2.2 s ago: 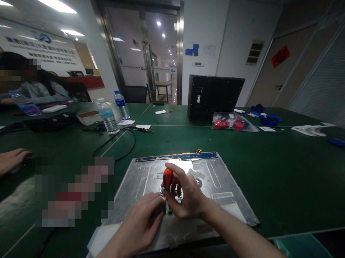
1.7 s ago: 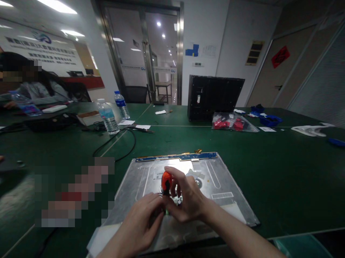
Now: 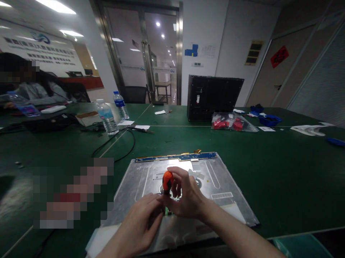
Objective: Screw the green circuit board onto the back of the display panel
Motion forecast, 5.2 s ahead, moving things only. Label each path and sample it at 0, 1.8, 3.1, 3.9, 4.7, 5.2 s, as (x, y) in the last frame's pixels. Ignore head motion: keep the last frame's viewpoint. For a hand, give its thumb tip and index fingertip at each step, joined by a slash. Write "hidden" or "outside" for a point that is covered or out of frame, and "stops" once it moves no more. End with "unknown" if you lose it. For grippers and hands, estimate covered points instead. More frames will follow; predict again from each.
right hand: (161, 198)/(168, 172) (167, 194)/(167, 167) (163, 196)/(163, 172) (159, 199)/(161, 170) (167, 196)/(166, 167) (160, 198)/(164, 165)

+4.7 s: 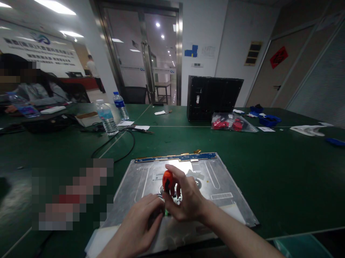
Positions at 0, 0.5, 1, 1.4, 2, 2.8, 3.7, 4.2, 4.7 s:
right hand: (166, 197)/(165, 168) (159, 199)/(164, 166) (162, 200)/(163, 171) (162, 198)/(163, 168) (168, 199)/(165, 169) (159, 200)/(164, 164) (159, 200)/(162, 170) (160, 201)/(163, 171) (165, 201)/(163, 169)

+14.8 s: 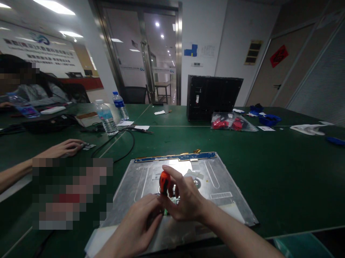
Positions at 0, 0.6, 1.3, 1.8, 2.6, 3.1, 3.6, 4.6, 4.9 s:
right hand: (163, 198)/(163, 168) (157, 201)/(163, 169) (162, 200)/(164, 168) (156, 202)/(164, 170) (163, 199)/(166, 170) (158, 202)/(164, 173) (162, 199)/(164, 172) (160, 200)/(164, 168) (164, 202)/(163, 168)

